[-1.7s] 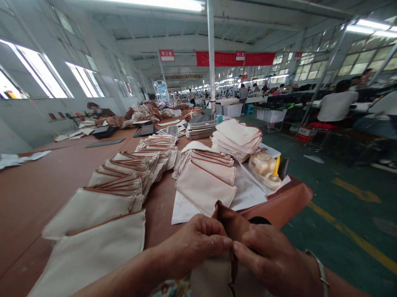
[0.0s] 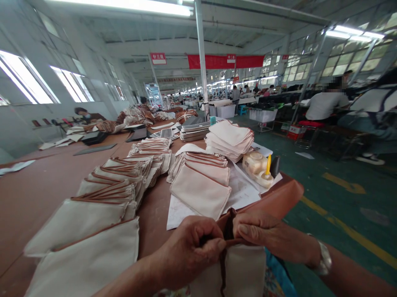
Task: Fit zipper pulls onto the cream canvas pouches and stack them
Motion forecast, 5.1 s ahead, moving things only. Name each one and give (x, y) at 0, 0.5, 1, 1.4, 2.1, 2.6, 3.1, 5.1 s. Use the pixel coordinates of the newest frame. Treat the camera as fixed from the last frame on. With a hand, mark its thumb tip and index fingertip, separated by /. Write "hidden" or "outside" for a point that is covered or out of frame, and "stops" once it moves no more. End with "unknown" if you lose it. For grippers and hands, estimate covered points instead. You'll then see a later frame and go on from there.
cream canvas pouch with brown trim: (228, 264) (219, 261) (221, 264) (223, 266) (226, 265) (224, 266) (219, 264) (210, 262)
left hand: (225, 245)/(217, 255) (220, 241)/(223, 248) (220, 248)/(220, 255) (216, 251)/(221, 257) (219, 262)/(219, 266) (215, 251)/(215, 257) (209, 249)/(215, 254) (198, 250)/(189, 249)
right hand: (238, 229)/(248, 247) (247, 243)/(234, 239) (237, 243)/(226, 247) (233, 242)/(230, 251) (242, 233)/(233, 244) (232, 246)/(230, 254) (226, 245)/(232, 258) (232, 248)/(244, 256)

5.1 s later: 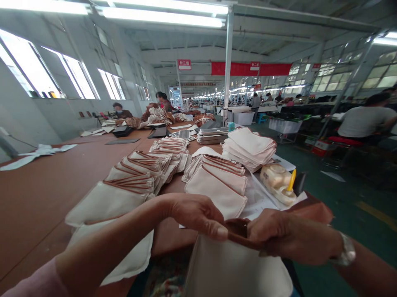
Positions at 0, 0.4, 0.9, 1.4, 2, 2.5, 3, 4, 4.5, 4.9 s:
cream canvas pouch with brown trim: (237, 266) (237, 259) (243, 267) (248, 270) (248, 273) (248, 277) (251, 276) (250, 258) (215, 223) (238, 170)
left hand: (228, 250)/(215, 247) (236, 282)/(235, 253) (252, 268)/(242, 257) (249, 256)/(242, 260) (245, 255)/(240, 263) (260, 261)/(247, 268) (260, 268)/(248, 273) (260, 266)/(246, 277) (201, 202)/(202, 194) (214, 185)/(217, 178)
right hand: (259, 257)/(272, 268) (258, 235)/(249, 239) (246, 249)/(253, 258) (244, 251)/(254, 260) (247, 248)/(249, 255) (262, 272)/(257, 275) (258, 260)/(267, 281) (254, 259)/(262, 274) (225, 191)/(219, 194) unknown

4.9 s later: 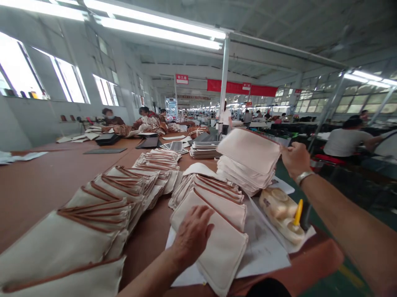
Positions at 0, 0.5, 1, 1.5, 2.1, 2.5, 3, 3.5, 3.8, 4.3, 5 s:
cream canvas pouch with brown trim: (242, 205) (253, 161) stops
cream canvas pouch with brown trim: (212, 241) (216, 224) hidden hidden hidden hidden hidden hidden hidden hidden hidden
left hand: (210, 225)/(215, 215) (226, 233)/(223, 237) outside outside outside outside outside outside outside outside outside

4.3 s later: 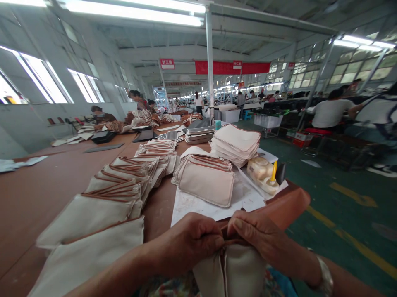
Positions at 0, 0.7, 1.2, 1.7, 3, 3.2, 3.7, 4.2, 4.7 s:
cream canvas pouch with brown trim: (228, 268) (231, 265) (235, 265) (229, 268) (213, 260) (215, 259) (227, 257) (228, 262) (224, 268)
left hand: (229, 244)/(207, 254) (222, 225)/(220, 253) (218, 252)/(222, 253) (231, 262)/(211, 260) (218, 234)/(218, 236) (214, 238)/(218, 240) (215, 233)/(214, 238) (216, 232)/(215, 242) (224, 231)/(228, 250)
right hand: (233, 225)/(237, 245) (234, 243)/(241, 253) (237, 244)/(246, 253) (244, 241)/(238, 238) (220, 232)/(223, 238) (219, 231)/(224, 241) (221, 218)/(226, 228) (226, 229)/(226, 234) (241, 253)/(231, 254)

